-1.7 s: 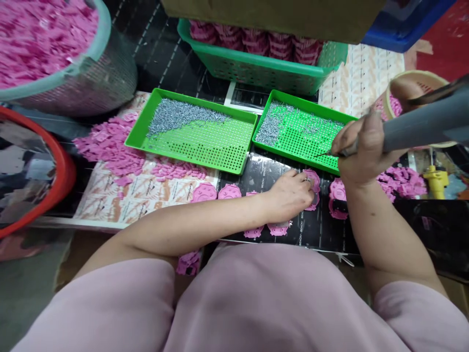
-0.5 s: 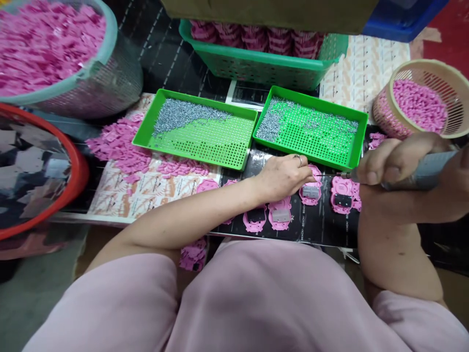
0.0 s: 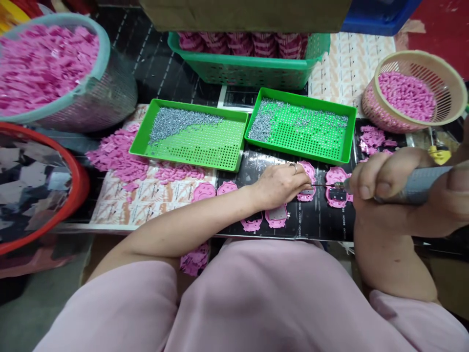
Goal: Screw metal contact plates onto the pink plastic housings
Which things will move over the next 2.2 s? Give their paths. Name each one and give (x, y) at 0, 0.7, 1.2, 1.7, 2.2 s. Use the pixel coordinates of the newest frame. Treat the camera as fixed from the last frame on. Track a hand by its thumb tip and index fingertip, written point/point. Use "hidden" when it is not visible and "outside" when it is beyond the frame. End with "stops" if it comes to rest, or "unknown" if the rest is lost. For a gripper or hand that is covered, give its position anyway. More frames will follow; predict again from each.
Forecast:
grey electric screwdriver: (418, 186) (415, 190) (411, 196) (406, 202) (400, 210)
left hand: (313, 187)/(305, 184) (313, 188)/(308, 183) (307, 192)/(302, 190) (312, 197)/(305, 193) (313, 199)/(305, 194)
right hand: outside/(408, 205) (380, 180)/(362, 196) unknown

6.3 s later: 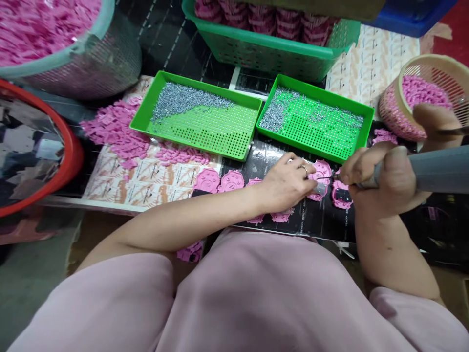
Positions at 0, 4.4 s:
pink plastic housing: (281, 211) (291, 165)
left hand: (315, 190)/(316, 183) (293, 177)/(291, 168)

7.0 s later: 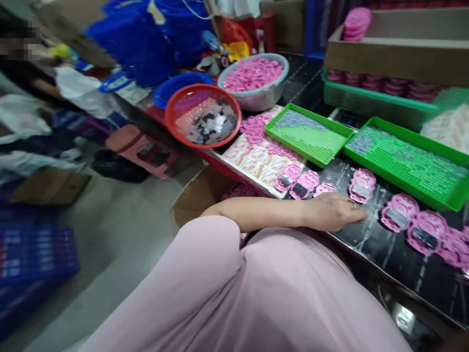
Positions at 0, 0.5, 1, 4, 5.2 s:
grey electric screwdriver: hidden hidden hidden outside (466, 178)
pink plastic housing: (361, 186) (361, 186) (361, 186) (371, 189) (375, 189)
left hand: (356, 219)/(352, 219) (243, 151)/(247, 150) (275, 147)/(276, 145) (366, 194)/(359, 195) (375, 207)/(366, 204)

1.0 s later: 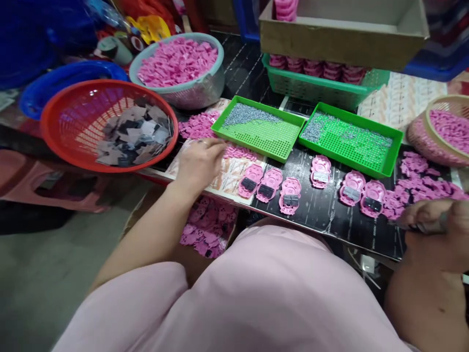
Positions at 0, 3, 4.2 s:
grey electric screwdriver: hidden (406, 162) (396, 167)
pink plastic housing: (320, 172) (329, 175) (332, 175)
left hand: (227, 152)/(229, 149) (325, 181)/(320, 182) (334, 192)/(327, 190)

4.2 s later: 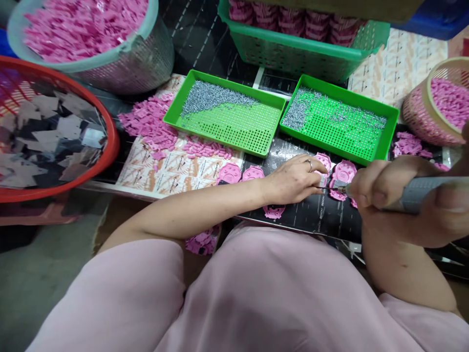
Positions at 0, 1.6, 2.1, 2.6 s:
grey electric screwdriver: (418, 194) hidden (429, 51) (413, 105)
left hand: (324, 191)/(316, 188) (309, 194)/(322, 188) (315, 205)/(327, 189) (310, 157)/(313, 146)

